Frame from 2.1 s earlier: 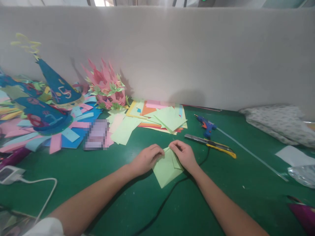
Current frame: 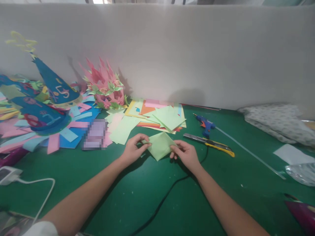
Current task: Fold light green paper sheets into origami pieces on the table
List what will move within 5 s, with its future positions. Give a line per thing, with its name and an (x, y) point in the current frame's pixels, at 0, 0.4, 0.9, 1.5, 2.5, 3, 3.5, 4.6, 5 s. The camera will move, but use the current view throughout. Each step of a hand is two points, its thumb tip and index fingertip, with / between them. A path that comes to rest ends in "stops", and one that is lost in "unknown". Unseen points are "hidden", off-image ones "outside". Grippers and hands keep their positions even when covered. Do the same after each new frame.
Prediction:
light green folded origami paper: (160, 146) (158, 149) (159, 150) (158, 151) (158, 145) (157, 146) (157, 147) (165, 157) (166, 158)
left hand: (149, 143)/(148, 142) (142, 149)/(151, 151) (156, 156)/(158, 146) (160, 170)/(159, 145) (152, 148)/(150, 146) (148, 146)/(147, 147) (150, 147)/(146, 147) (160, 153)/(160, 153) (161, 154)/(161, 154)
right hand: (170, 146)/(168, 144) (173, 152)/(165, 150) (169, 149)/(161, 148) (164, 155)/(161, 149) (166, 149)/(164, 149) (167, 147)/(163, 146) (168, 147)/(163, 146) (166, 148)/(164, 147) (166, 148)/(167, 150)

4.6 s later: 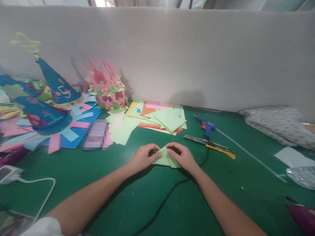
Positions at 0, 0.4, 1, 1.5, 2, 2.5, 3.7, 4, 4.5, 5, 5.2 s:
light green folded origami paper: (165, 159) (166, 159) (172, 154) (170, 151) (168, 149) (167, 148) (167, 161) (158, 146) stops
left hand: (161, 154)/(160, 154) (162, 156)/(161, 155) (158, 148)/(154, 147) (156, 146)/(153, 145) (155, 144)/(152, 143) (154, 142)/(152, 142) (159, 155)/(161, 153) (151, 145)/(156, 145) (152, 145)/(155, 146) stops
right hand: (167, 149)/(165, 148) (167, 149)/(167, 152) (177, 142)/(178, 146) (178, 143)/(178, 145) (177, 146)/(176, 148) (177, 145)/(175, 145) (167, 149)/(166, 150) (170, 145)/(167, 142) (166, 149)/(160, 151) (168, 147)/(164, 146) (168, 147)/(164, 148)

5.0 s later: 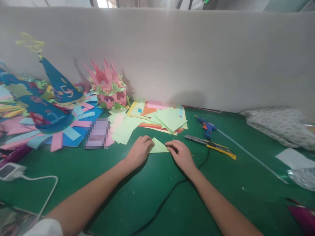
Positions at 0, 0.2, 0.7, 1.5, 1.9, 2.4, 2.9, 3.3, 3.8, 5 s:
left hand: (152, 145)/(155, 146) (152, 145)/(154, 146) (157, 150)/(155, 148) (156, 149)/(159, 150) (157, 157)/(162, 152) (151, 148)/(155, 151) (151, 150)/(156, 143) (151, 149)/(155, 144) (151, 147)/(153, 146) (152, 148)/(151, 150)
right hand: (169, 147)/(165, 146) (169, 147)/(164, 148) (165, 149)/(163, 149) (168, 148)/(165, 150) (170, 149)/(162, 150) (168, 148)/(161, 143) (163, 149)/(161, 144) (165, 148)/(163, 148) (165, 147)/(162, 147) (164, 150)/(160, 152)

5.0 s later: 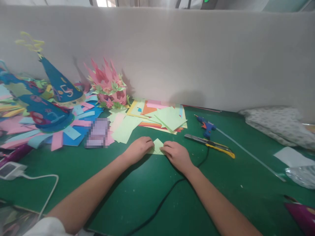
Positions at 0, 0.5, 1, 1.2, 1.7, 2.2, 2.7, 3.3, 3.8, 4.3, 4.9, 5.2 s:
light green folded origami paper: (157, 147) (157, 148) (157, 147) (157, 147) (156, 145) (155, 147) (158, 146) (158, 146) (161, 143) (165, 132) (171, 133) (171, 133)
left hand: (152, 147)/(151, 149) (151, 148)/(150, 150) (149, 152)/(150, 153) (148, 154)/(150, 154) (146, 158)/(153, 151) (143, 146)/(139, 151) (149, 153)/(152, 152) (153, 138)/(155, 140) (151, 133)/(157, 129) (150, 133)/(158, 127) (155, 138)/(164, 136) (156, 139)/(164, 139)
right hand: (164, 149)/(160, 150) (164, 149)/(161, 152) (165, 150)/(161, 152) (165, 151)/(161, 152) (161, 154)/(156, 149) (160, 153)/(156, 149) (164, 150)/(162, 150) (162, 154)/(156, 150) (161, 154)/(159, 147) (163, 142)/(164, 135) (179, 132)/(175, 125) (178, 132)/(172, 128)

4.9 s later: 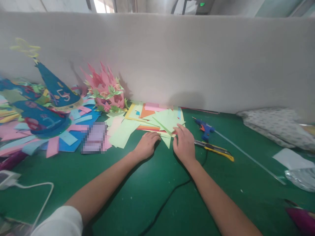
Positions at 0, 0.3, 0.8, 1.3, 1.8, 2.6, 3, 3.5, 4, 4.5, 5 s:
light green creased paper sheet: (168, 121) (169, 121) (168, 123) (176, 125) (155, 147) (155, 147) (155, 149) (152, 159) (155, 163) (159, 151) (164, 154)
left hand: (154, 142)/(162, 140) (154, 144)/(163, 143) (163, 152)/(168, 150) (175, 168)/(176, 162) (161, 149)/(155, 139) (152, 149)/(146, 137) (143, 133)/(148, 128) (146, 143)/(150, 141) (154, 153)/(156, 158) (158, 148)/(154, 148) (162, 153)/(157, 149)
right hand: (177, 136)/(173, 129) (176, 136)/(170, 131) (178, 139)/(170, 131) (191, 136)/(190, 124) (172, 146)/(168, 141) (174, 151)/(166, 141) (170, 158)/(155, 157) (167, 161)/(157, 164) (163, 156)/(166, 157) (173, 144)/(178, 137) (165, 151)/(170, 139)

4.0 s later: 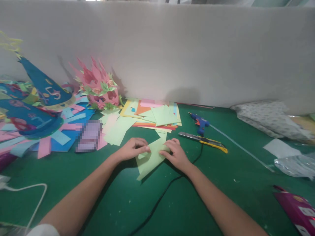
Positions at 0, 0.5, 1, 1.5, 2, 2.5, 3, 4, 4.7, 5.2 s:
light green creased paper sheet: (151, 158) (154, 146) (159, 149) (158, 148) (161, 146) (161, 148) (160, 148) (154, 146) (153, 145) (154, 141)
left hand: (150, 149)/(151, 153) (154, 143)/(150, 144) (157, 148)/(152, 145) (155, 143)/(147, 140) (155, 144)/(151, 142) (156, 146)/(149, 145) (154, 145)/(150, 144) (146, 144)/(150, 142) (147, 148)/(150, 141) (149, 149)/(151, 137)
right hand: (158, 151)/(162, 152) (168, 139)/(173, 132) (160, 146)/(165, 134) (160, 145)/(166, 133) (162, 146)/(167, 132) (161, 146)/(166, 132) (160, 146)/(167, 132) (159, 152)/(149, 153) (154, 157)/(149, 152) (156, 154)/(151, 149)

